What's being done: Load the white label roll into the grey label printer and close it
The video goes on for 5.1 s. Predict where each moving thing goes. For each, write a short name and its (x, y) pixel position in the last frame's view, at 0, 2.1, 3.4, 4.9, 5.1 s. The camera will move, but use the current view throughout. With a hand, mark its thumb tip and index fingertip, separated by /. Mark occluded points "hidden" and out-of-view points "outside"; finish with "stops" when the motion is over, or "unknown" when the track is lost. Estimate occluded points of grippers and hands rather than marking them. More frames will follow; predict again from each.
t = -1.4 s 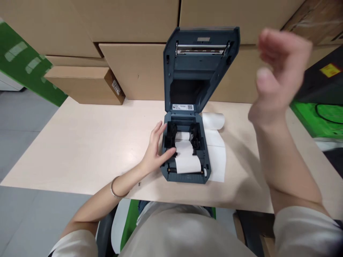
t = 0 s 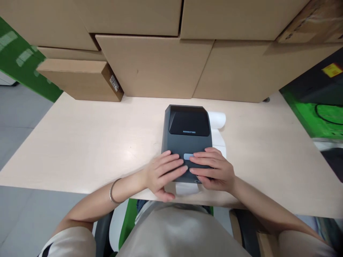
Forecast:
large white label roll: (217, 120) (217, 120) (217, 120) (188, 129) (187, 128)
small white paper roll with black core: (184, 135) (184, 135) (239, 125) (236, 129) (236, 129)
left hand: (172, 205)/(187, 173) (175, 142)/(161, 115) (170, 138)/(167, 117) stops
right hand: (198, 172)/(190, 172) (233, 1)/(215, 31) (233, 125)/(236, 124) (191, 139)/(185, 121) (191, 139)/(186, 122)

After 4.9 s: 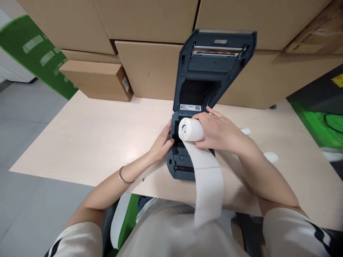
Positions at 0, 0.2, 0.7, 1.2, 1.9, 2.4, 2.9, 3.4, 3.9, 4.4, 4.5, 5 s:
left hand: (175, 139)/(173, 118) (175, 139)/(173, 119) (175, 139)/(173, 119) (174, 138)/(173, 119) (172, 135)/(173, 119) (158, 125)/(170, 118) (173, 189)/(184, 151) (180, 175)/(186, 166) (169, 173)/(184, 157) (155, 133)/(163, 125) (157, 133)/(164, 125) (162, 131)/(171, 124)
right hand: (197, 140)/(192, 123) (197, 140)/(192, 123) (192, 139)/(189, 127) (184, 187)/(181, 163) (223, 140)/(218, 127) (246, 80)/(240, 52) (218, 194)/(203, 156) (211, 172)/(197, 165) (198, 179)/(197, 162) (198, 183)/(193, 159) (198, 182)/(193, 159) (201, 182)/(200, 169)

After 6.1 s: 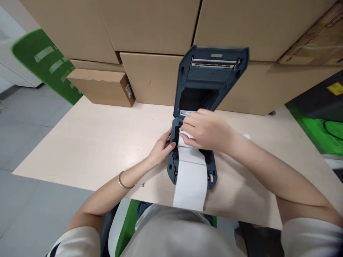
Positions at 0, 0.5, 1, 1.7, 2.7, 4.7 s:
large white label roll: (190, 138) (192, 131) (221, 132) stops
small white paper roll with black core: (246, 136) hidden hidden (249, 138) (188, 140) hidden
left hand: (176, 142)/(176, 127) (175, 142)/(176, 127) (175, 142)/(176, 126) (176, 141)/(177, 126) (175, 143)/(175, 127) (178, 185)/(190, 169)
right hand: (184, 130)/(186, 126) (193, 139)/(185, 123) (218, 140)/(211, 127) (245, 143)/(238, 138) (190, 155)/(186, 146) (208, 163)/(201, 142)

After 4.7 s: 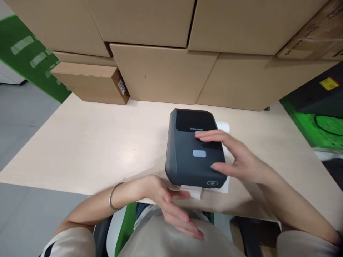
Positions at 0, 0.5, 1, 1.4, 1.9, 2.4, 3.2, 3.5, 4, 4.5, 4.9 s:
small white paper roll with black core: hidden hidden hidden hidden hidden (187, 139) (183, 141) (227, 124) (222, 110) (235, 135) hidden
left hand: (177, 185)/(189, 168) (190, 184)/(197, 184) (176, 213)/(181, 191) (149, 157)/(158, 138) (172, 142)/(168, 127) (179, 144)/(172, 125) (171, 144)/(172, 124) stops
right hand: (209, 163)/(201, 141) (195, 177)/(189, 150) (202, 182)/(196, 162) (199, 182)/(195, 161) (245, 148)/(214, 124) (236, 34)/(217, 43) (183, 144)/(181, 140) (224, 131)/(225, 121) (223, 114)/(224, 106) (233, 137)/(229, 136) (219, 134)/(214, 116)

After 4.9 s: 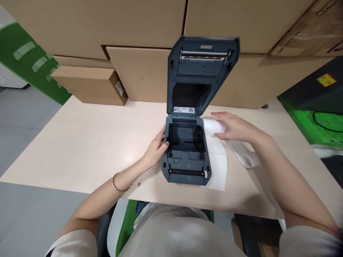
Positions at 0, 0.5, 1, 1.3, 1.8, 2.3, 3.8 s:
large white label roll: (215, 128) (231, 146) (184, 133) stops
left hand: (168, 142)/(168, 123) (169, 142)/(169, 122) (168, 142)/(168, 123) (169, 142)/(168, 124) (170, 141)/(169, 123) (171, 144)/(168, 125) (172, 156)/(166, 126)
right hand: (216, 133)/(210, 115) (239, 153)/(219, 135) (187, 141)/(180, 127) (181, 141)/(175, 126) (175, 189)/(174, 166) (223, 99)/(225, 90) (257, 48)/(218, 56)

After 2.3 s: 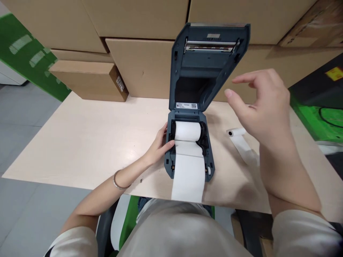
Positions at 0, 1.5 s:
left hand: (174, 141)/(170, 121) (175, 153)/(168, 122)
right hand: (229, 93)/(231, 84) (269, 35)/(225, 46)

